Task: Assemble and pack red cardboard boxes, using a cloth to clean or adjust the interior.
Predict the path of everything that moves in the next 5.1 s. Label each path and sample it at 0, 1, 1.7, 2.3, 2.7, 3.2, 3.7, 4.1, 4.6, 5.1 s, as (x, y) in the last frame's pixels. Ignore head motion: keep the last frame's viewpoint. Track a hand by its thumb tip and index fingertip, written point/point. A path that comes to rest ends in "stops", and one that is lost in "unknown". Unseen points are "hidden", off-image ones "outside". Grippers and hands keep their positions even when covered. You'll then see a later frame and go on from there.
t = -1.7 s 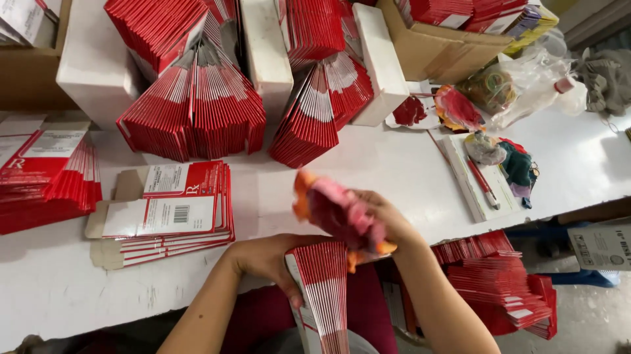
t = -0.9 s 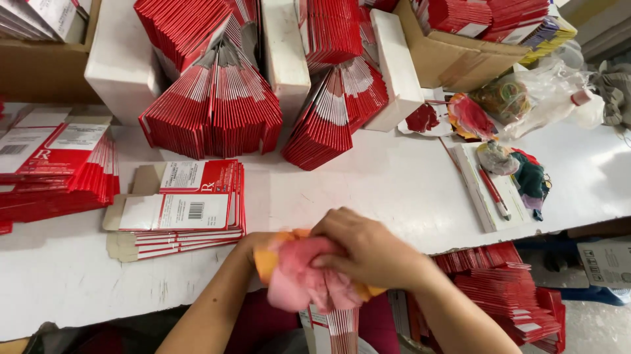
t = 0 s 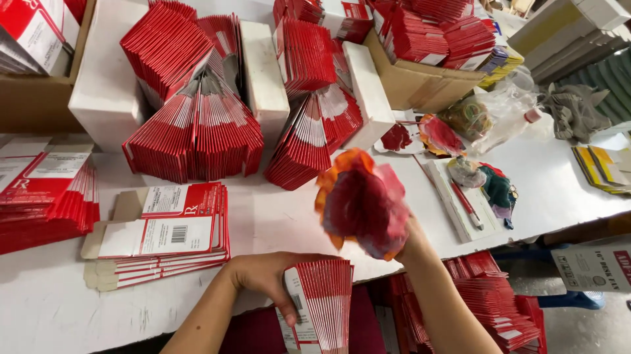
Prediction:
pink and orange stained cloth: (362, 205) (316, 251) (375, 250) (359, 243) (419, 236) (379, 236) (367, 249) (363, 264) (352, 298) (408, 212)
bundle of flat red and white cartons: (320, 303) (325, 322) (328, 318) (357, 321) (370, 269) (357, 275) (334, 249) (343, 256) (350, 253) (354, 255)
left hand: (289, 324)/(336, 266) (302, 326)/(333, 278) (305, 335)/(334, 273) outside/(353, 276) (342, 259)/(360, 233) (338, 273)/(343, 247) (346, 269)/(351, 244) (345, 265)/(347, 234) (339, 263)/(341, 231) (351, 268)/(330, 228)
right hand: (347, 213)/(343, 193) (322, 244)/(318, 237) (377, 246)/(369, 238) (381, 244)/(367, 240) (448, 233)/(436, 221) (397, 243)/(401, 236) (383, 254)/(392, 257) (380, 265)/(390, 271) (375, 297)/(384, 289) (450, 203)/(444, 196)

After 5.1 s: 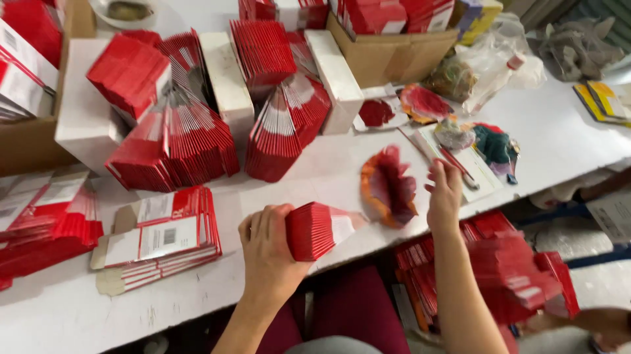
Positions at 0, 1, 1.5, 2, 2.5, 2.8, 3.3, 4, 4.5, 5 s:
bundle of flat red and white cartons: (320, 231) (199, 271) (21, 205) outside (9, 197) stops
left hand: (324, 245)/(293, 210) (214, 291)/(157, 236) outside (56, 251)/outside (109, 283)/(63, 258) (53, 352)/(36, 339) outside outside outside outside
right hand: (431, 171)/(426, 166) (226, 292)/(176, 229) (32, 157)/(43, 140) (11, 152)/(21, 161) (147, 226)/(146, 193) (164, 234)/(145, 201) outside outside outside outside

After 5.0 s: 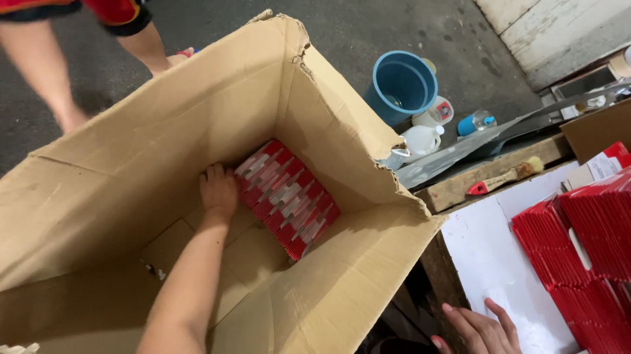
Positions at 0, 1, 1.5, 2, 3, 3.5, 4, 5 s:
few flat red and white cartons: hidden (226, 181) (303, 227) outside outside hidden hidden hidden
left hand: (231, 177)/(227, 173) (226, 199)/(217, 194) (357, 246)/(363, 229) outside outside outside outside outside
right hand: (434, 331)/(450, 306) (444, 323)/(458, 288) outside/(488, 350) outside outside outside outside outside

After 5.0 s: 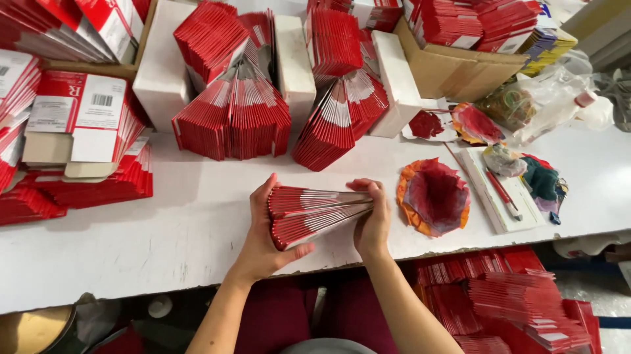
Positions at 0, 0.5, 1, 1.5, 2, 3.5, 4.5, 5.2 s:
pink and orange stained cloth: (434, 197) (434, 197) (434, 197) (434, 197) (434, 197) (326, 275) (328, 263) (320, 264)
bundle of flat red and white cartons: (314, 213) (318, 214) (312, 215) (312, 251) (325, 261) (330, 332) (334, 318) (337, 322)
left hand: (313, 247)/(271, 174) (322, 246)/(271, 177) (317, 246)/(286, 186) (288, 261)/(311, 203) (308, 296)/(348, 256) (304, 306)/(344, 253) (313, 304)/(350, 247) (347, 285)/(344, 243)
right hand: (377, 185)/(360, 183) (367, 183)/(363, 181) (290, 281)/(292, 187) (306, 287)/(312, 205) (299, 302)/(283, 261) (345, 253)/(338, 232) (331, 251)/(326, 240) (319, 245)/(312, 236)

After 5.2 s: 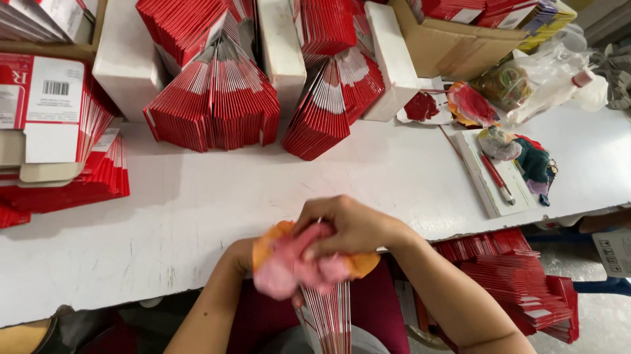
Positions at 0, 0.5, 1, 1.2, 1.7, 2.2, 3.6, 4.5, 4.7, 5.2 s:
pink and orange stained cloth: (306, 261) (299, 268) (304, 266) (299, 258) (297, 259) (300, 254) (304, 259) (323, 267) (316, 254) (301, 263)
bundle of flat red and white cartons: (325, 313) (327, 312) (329, 311) (328, 301) (326, 301) (326, 297) (320, 296) (326, 300) (318, 287) (318, 293)
left hand: (334, 278)/(331, 236) (312, 244)/(320, 234) (309, 250)/(326, 244) (297, 299)/(328, 228) (298, 265)/(309, 230) (301, 285)/(317, 223) (300, 291)/(314, 256) (319, 278)/(327, 230) (315, 318)/(321, 271) (292, 291)/(299, 255)
right hand: (303, 246)/(296, 234) (295, 262)/(287, 241) (303, 261)/(295, 242) (295, 251)/(295, 241) (294, 250)/(294, 237) (296, 247)/(292, 237) (306, 250)/(304, 235) (324, 263)/(319, 240) (318, 247)/(314, 236) (294, 260)/(295, 241)

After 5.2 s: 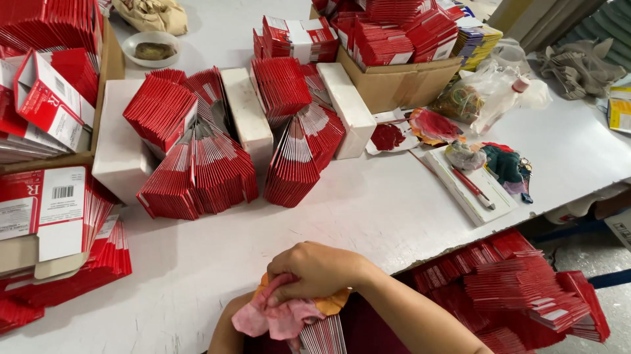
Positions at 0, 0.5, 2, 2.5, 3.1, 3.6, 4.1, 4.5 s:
pink and orange stained cloth: (286, 308) (308, 301) (290, 303) (355, 231) (402, 233) (384, 234) stops
bundle of flat red and white cartons: (322, 337) (323, 342) (323, 336) (322, 305) (327, 267) (318, 272) (313, 277) (292, 291)
left hand: (294, 339)/(299, 301) outside/(302, 321) (281, 311)/(321, 282) (308, 331)/(306, 266) (334, 294)/(294, 247) (317, 299)/(285, 253) (308, 301)/(290, 255) (301, 316)/(251, 251)
right hand: (273, 305)/(275, 287) (306, 302)/(302, 281) (288, 292)/(285, 281) (359, 220)/(352, 216) (408, 216)/(400, 207) (408, 206)/(404, 196) (302, 318)/(290, 234) (323, 340)/(334, 220)

